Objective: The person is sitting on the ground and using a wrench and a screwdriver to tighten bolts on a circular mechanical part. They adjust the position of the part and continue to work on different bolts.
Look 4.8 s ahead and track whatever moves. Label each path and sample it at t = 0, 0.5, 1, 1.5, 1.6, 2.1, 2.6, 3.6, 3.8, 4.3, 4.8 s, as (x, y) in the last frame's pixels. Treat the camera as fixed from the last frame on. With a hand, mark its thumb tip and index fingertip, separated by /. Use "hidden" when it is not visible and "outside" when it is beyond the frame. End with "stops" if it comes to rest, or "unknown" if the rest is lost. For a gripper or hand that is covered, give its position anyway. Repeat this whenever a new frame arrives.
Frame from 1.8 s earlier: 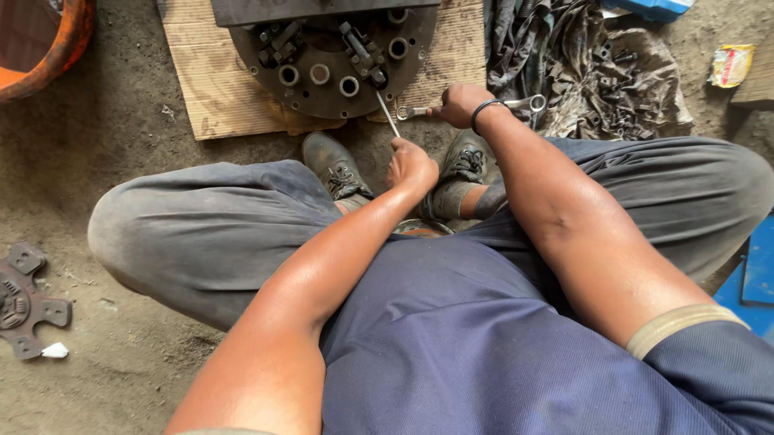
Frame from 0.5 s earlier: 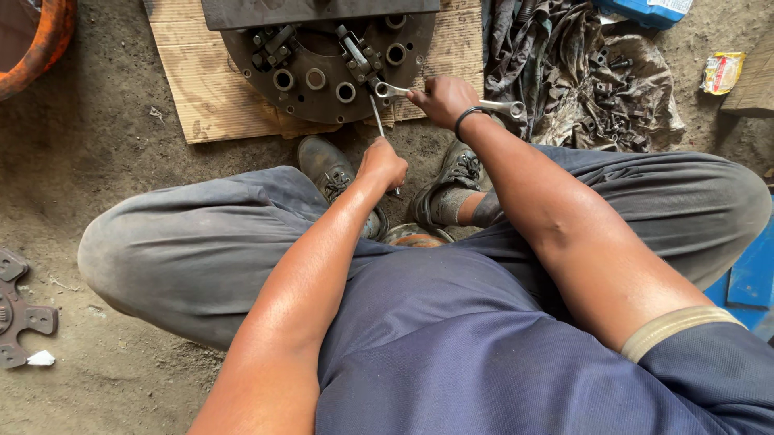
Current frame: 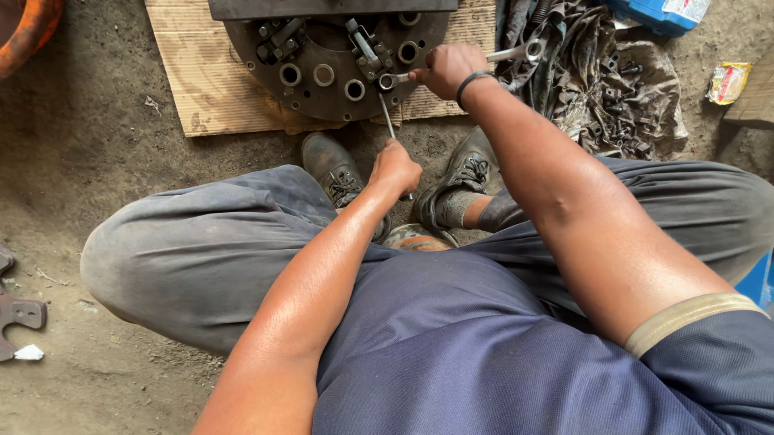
silver double-ended ring wrench: (461, 65) (426, 136) (429, 121) (411, 94) stops
right hand: (402, 73)/(434, 77) (391, 101)/(404, 128) (409, 105)/(412, 110) (389, 82)/(389, 76) (388, 77)/(391, 76) (377, 91)/(399, 81) (383, 83)/(387, 80) (385, 88)/(389, 79) (377, 88)/(396, 94) (383, 85)/(387, 77) (379, 87)/(395, 92)

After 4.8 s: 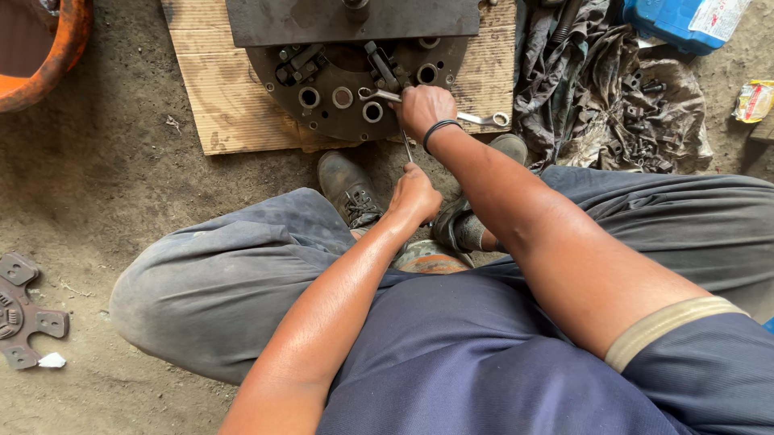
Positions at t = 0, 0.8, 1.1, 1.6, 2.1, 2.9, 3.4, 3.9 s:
right hand: (394, 102)/(410, 107) (398, 104)/(403, 93) (401, 103)/(405, 94) (394, 110)/(411, 98) (397, 99)/(408, 103) (403, 104)/(409, 99) (400, 101)/(407, 103) (394, 99)/(406, 96)

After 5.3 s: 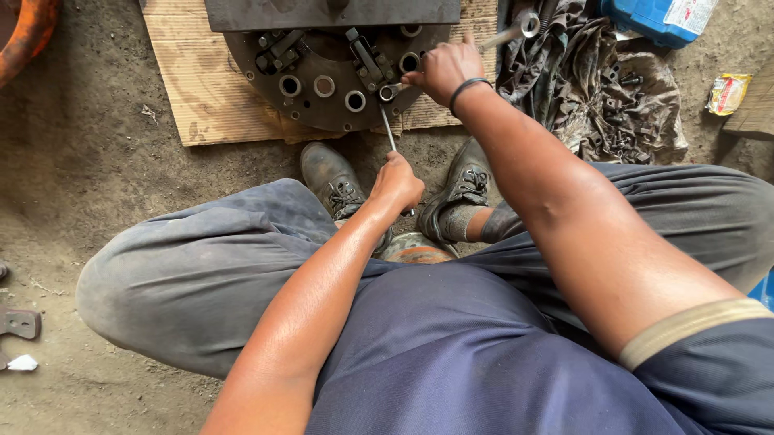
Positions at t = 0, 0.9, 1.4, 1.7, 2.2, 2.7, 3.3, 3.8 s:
silver double-ended ring wrench: (458, 58) (456, 54) (456, 73) (423, 141) (447, 59) (438, 124) (434, 134) (463, 60)
right hand: (394, 77)/(436, 81) (389, 81)/(436, 82) (392, 82)/(430, 92) (398, 92)/(404, 122) (379, 72)/(419, 70) (394, 85)/(411, 111) (392, 92)/(407, 111) (396, 99)/(435, 96)

